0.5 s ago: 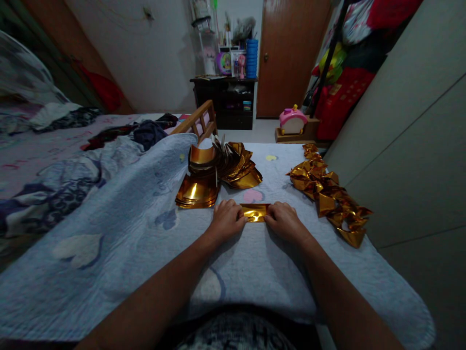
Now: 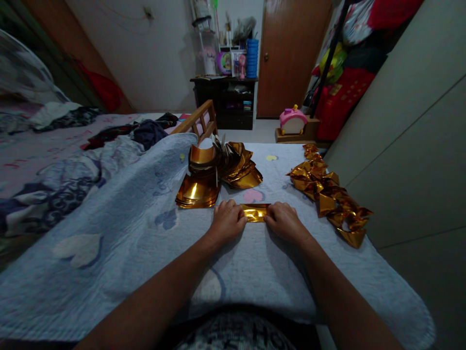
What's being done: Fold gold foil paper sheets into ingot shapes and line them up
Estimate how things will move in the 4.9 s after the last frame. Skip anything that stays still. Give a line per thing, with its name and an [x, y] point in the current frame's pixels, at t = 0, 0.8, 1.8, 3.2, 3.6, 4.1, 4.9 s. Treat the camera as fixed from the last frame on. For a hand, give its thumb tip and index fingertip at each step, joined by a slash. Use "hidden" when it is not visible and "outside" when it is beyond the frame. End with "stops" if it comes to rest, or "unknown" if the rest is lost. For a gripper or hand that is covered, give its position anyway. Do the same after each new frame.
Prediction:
left hand: [244, 216]/[241, 218] [245, 220]/[252, 219] [244, 218]/[244, 217] [247, 220]/[245, 194] [247, 215]/[248, 213] [246, 213]/[248, 211] [253, 210]/[248, 205]
right hand: [267, 214]/[268, 218] [260, 215]/[256, 218] [267, 217]/[270, 197] [267, 216]/[265, 216] [269, 215]/[265, 209] [266, 217]/[262, 207] [266, 205]/[263, 205]

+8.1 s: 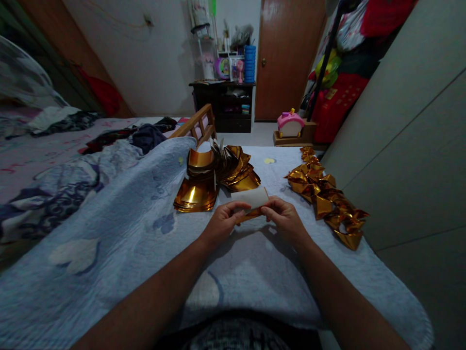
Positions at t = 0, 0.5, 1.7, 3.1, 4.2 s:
left hand: [249, 213]/[250, 208] [251, 214]/[250, 209] [251, 214]/[242, 196] [243, 211]/[240, 215] [242, 206]/[241, 207]
right hand: [262, 209]/[263, 213] [260, 208]/[267, 205] [261, 210]/[267, 218] [257, 210]/[252, 211] [261, 207]/[264, 213]

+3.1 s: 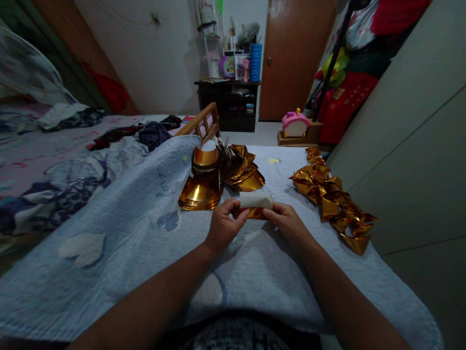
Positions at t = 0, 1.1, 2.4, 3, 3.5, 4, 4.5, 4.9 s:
gold foil paper sheet with white back: [256, 205] [256, 203] [254, 214] stops
left hand: [247, 210]/[244, 214] [246, 206]/[245, 206] [245, 213]/[242, 200] [243, 217]/[248, 213] [246, 218]/[250, 218] [247, 222]/[248, 218] stops
right hand: [261, 211]/[256, 211] [266, 207]/[268, 214] [266, 212]/[269, 219] [269, 214]/[271, 217] [265, 214]/[263, 212] [255, 217]/[258, 217] [250, 219]/[259, 215] [266, 220]/[273, 212]

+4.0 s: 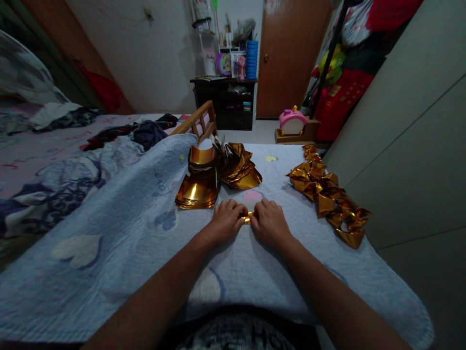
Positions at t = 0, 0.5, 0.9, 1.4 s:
right hand: [252, 215]/[255, 215] [247, 217]/[256, 212] [264, 217]/[271, 209] [269, 211]/[266, 210]

